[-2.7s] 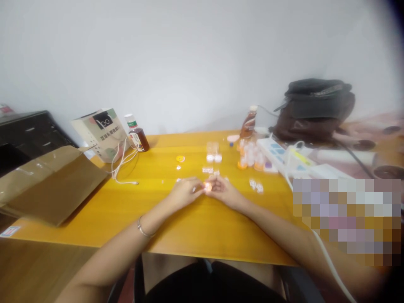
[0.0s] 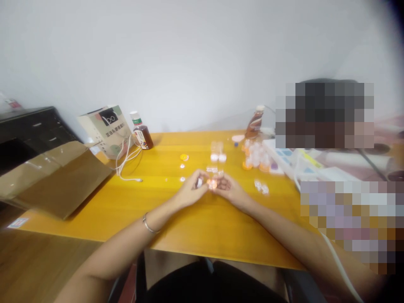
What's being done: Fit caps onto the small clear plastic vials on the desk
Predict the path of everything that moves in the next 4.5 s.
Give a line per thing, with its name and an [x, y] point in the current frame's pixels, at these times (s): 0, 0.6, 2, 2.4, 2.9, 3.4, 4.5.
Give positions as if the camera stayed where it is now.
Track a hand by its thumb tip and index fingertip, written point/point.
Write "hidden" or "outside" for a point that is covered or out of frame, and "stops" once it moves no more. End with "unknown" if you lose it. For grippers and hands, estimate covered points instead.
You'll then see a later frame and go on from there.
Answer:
white round cap: [199, 182] [201, 173] [204, 173] [203, 174] [207, 177] [210, 183] [209, 185]
left hand: [207, 185]/[209, 179] [204, 176]/[206, 166] [204, 175]/[207, 168] [203, 173]/[206, 170] [207, 179]/[209, 174] [211, 188]/[213, 180] [214, 192]/[215, 182]

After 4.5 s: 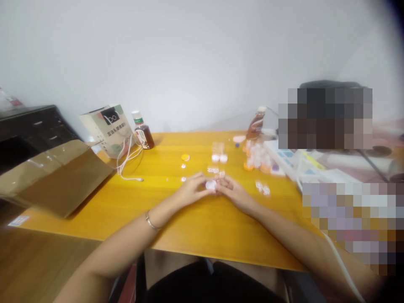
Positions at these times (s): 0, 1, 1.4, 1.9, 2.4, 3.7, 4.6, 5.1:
white round cap: [211, 185] [213, 195] stops
bunch of small white plastic parts: [263, 188] [263, 188] [247, 184] [229, 180] [224, 178] [219, 185] [216, 181] [224, 172]
left hand: [215, 193]/[216, 182] [213, 197]/[214, 185] [210, 185]/[216, 174] [211, 186]/[217, 182] [207, 178]/[212, 174] [214, 188]/[223, 180] [215, 183]/[216, 181] [211, 183]/[219, 177]
right hand: [216, 185]/[214, 180] [248, 174]/[260, 177] [244, 183]/[248, 184] [228, 183]/[226, 181] [224, 179]/[219, 173] [223, 181]/[219, 182] [219, 183]/[218, 183] [226, 173]/[229, 171]

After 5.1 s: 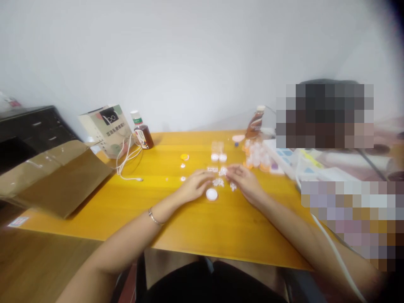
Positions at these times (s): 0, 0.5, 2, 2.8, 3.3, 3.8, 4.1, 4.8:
bunch of small white plastic parts: [223, 172] [221, 173] [220, 176] [214, 179] [214, 178] [213, 178] [214, 179] [210, 187]
small clear plastic part: [216, 183] [211, 182] [206, 176] [211, 178] hidden hidden hidden hidden
left hand: [211, 182]/[218, 176] [212, 187]/[213, 185] [208, 179]/[211, 172] [212, 180]/[213, 176] [214, 179]/[213, 176] [215, 179]/[212, 175] [215, 180]/[214, 175] [211, 188]/[214, 187]
right hand: [226, 172]/[228, 170] [224, 174]/[226, 171] [222, 177]/[224, 174] [218, 182]/[220, 176] [218, 180]/[223, 177] [216, 181]/[222, 178] [217, 181]/[220, 177] [214, 201]/[214, 192]

